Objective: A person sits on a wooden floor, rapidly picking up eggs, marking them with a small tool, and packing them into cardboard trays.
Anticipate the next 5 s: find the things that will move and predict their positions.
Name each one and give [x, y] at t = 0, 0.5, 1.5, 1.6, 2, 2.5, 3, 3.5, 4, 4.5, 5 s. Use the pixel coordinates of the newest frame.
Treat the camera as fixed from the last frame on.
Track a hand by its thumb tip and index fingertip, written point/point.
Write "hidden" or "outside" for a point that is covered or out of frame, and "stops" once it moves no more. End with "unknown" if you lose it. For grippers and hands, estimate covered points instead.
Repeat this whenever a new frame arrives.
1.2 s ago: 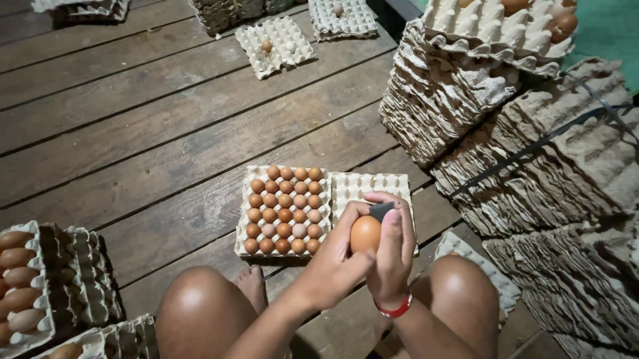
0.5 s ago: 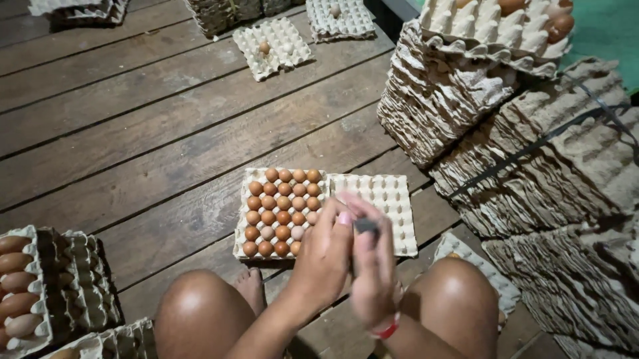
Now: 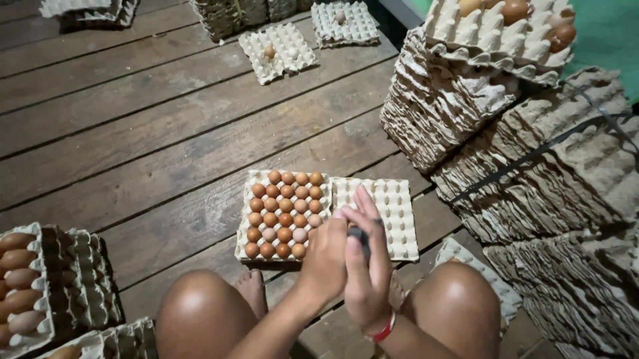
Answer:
brown egg: hidden [353, 243] [367, 235] [363, 233] [352, 219] [357, 246] [356, 243] [361, 239] [366, 235] [357, 238] [355, 235]
small dark gray scrubbing pad: [357, 237] [363, 224] [388, 211] [386, 209] [343, 234] [380, 220] [375, 215] [357, 234] [394, 220] [378, 222] [371, 219]
left hand: [353, 218]/[358, 240] [344, 221]/[343, 245] [369, 244]/[380, 222] [368, 241]/[380, 227] [352, 213]/[361, 221] [347, 216]/[367, 232] [349, 213]/[364, 223] [352, 218]/[355, 240] [357, 238]/[379, 222] [355, 217]/[361, 220] [352, 210]/[357, 226]
right hand: [380, 244]/[365, 225] [376, 242]/[362, 223] [395, 223]/[379, 206] [394, 226]/[379, 209] [385, 239]/[370, 224] [390, 242]/[374, 227] [391, 235]/[375, 220] [397, 231]/[381, 217] [400, 235]/[382, 221] [398, 239]/[381, 225] [393, 235]/[376, 221]

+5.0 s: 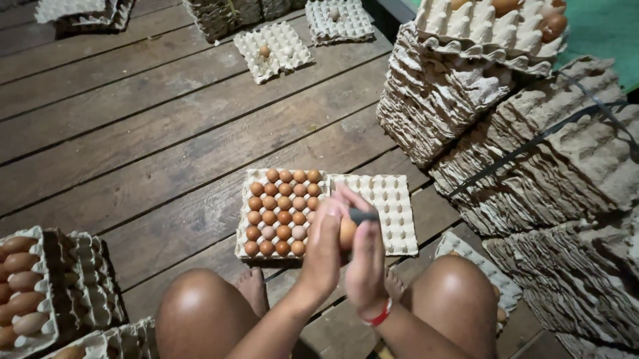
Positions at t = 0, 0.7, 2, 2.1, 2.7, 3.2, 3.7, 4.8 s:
brown egg: [347, 232] [324, 202] [249, 177] [256, 180] [256, 180] [256, 180] [256, 180] hidden
small dark gray scrubbing pad: [362, 215] [359, 163] [407, 198] [407, 203] [416, 235] [436, 233] [371, 197] [314, 206]
empty cardboard egg tray: [372, 214] [372, 214] [372, 214] [372, 214] [372, 215] [390, 209] [316, 178] [278, 208]
left hand: [340, 207]/[347, 222] [321, 183]/[327, 197] [265, 171]/[263, 167] [287, 178]/[289, 178] [366, 221]/[351, 204] [364, 205]/[345, 197] [283, 186]/[260, 177] [267, 207]/[251, 194]
right hand: [384, 230]/[368, 217] [362, 162]/[348, 158] [398, 192]/[403, 195] [400, 198]/[410, 199] [413, 235]/[417, 231] [428, 233]/[434, 230] [363, 199]/[365, 194] [311, 207]/[316, 195]

